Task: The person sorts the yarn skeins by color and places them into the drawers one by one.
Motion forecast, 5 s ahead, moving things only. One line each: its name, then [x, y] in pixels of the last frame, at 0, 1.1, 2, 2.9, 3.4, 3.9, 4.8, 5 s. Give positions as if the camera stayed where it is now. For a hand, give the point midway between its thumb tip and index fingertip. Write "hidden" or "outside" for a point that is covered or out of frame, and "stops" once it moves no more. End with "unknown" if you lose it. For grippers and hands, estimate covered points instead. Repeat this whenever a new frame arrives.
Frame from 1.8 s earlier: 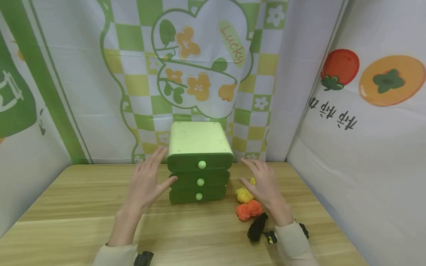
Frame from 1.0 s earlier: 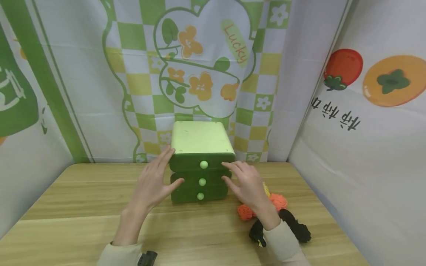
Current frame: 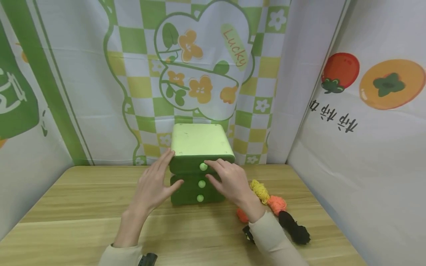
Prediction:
green drawer with round knob: [203, 165] [203, 164] [204, 167] [205, 174] [206, 178] stops
right hand: [200, 168] [198, 168] [199, 169] [200, 177] [200, 180] [201, 181] [217, 180] [223, 180]

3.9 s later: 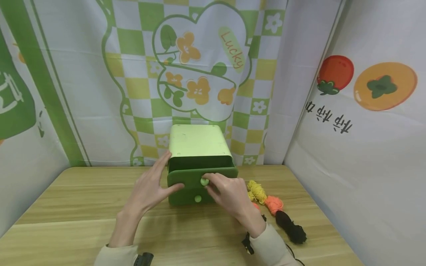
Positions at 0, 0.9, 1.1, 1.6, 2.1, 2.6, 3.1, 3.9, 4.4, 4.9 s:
yellow yarn skein: [250, 197] [250, 197] [250, 197] [250, 197] [250, 197] [250, 197] [250, 197] [240, 198] stops
right hand: [199, 181] [215, 180] [221, 180] [232, 183] [236, 183] [236, 187] [236, 191] [237, 196] stops

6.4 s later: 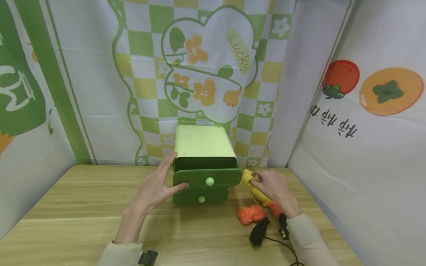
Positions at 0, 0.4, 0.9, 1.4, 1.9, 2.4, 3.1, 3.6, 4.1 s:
yellow yarn skein: [249, 178] [247, 165] [244, 156] [230, 157] [213, 158] [201, 161] [188, 167] stops
right hand: [245, 177] [244, 167] [241, 159] [228, 158] [211, 159] [200, 162] [197, 161] [210, 161] [222, 157]

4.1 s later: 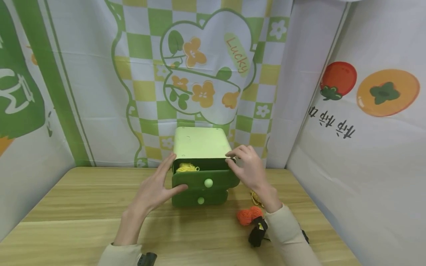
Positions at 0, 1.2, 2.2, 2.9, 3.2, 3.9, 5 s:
yellow yarn skein: [256, 199] [256, 199] [256, 199] [257, 195] [257, 195] [257, 195] [256, 182]
right hand: [220, 158] [243, 168] [250, 185] [249, 193] [250, 193] [251, 192] [250, 180]

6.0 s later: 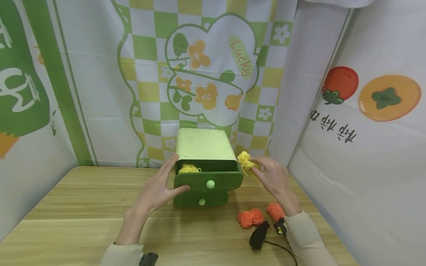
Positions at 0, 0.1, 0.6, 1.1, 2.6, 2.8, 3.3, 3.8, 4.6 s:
yellow yarn skein: [247, 163] [246, 163] [235, 159] [223, 163] [223, 166] stops
right hand: [243, 163] [242, 163] [232, 161] [221, 163] [217, 173] [214, 177] [209, 182] [205, 185] [205, 180]

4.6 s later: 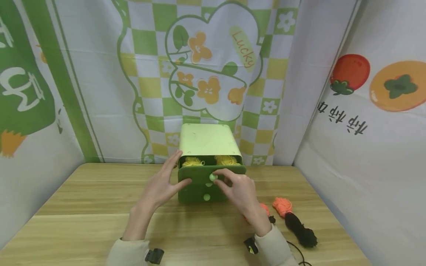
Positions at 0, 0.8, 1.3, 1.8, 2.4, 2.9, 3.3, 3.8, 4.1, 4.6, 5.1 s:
green drawer with round knob: [212, 175] [211, 167] [210, 165] stops
right hand: [208, 177] [206, 169] [206, 166] [210, 175] [206, 180] [204, 183] [204, 182] [204, 183] [205, 182] [205, 185] [206, 189]

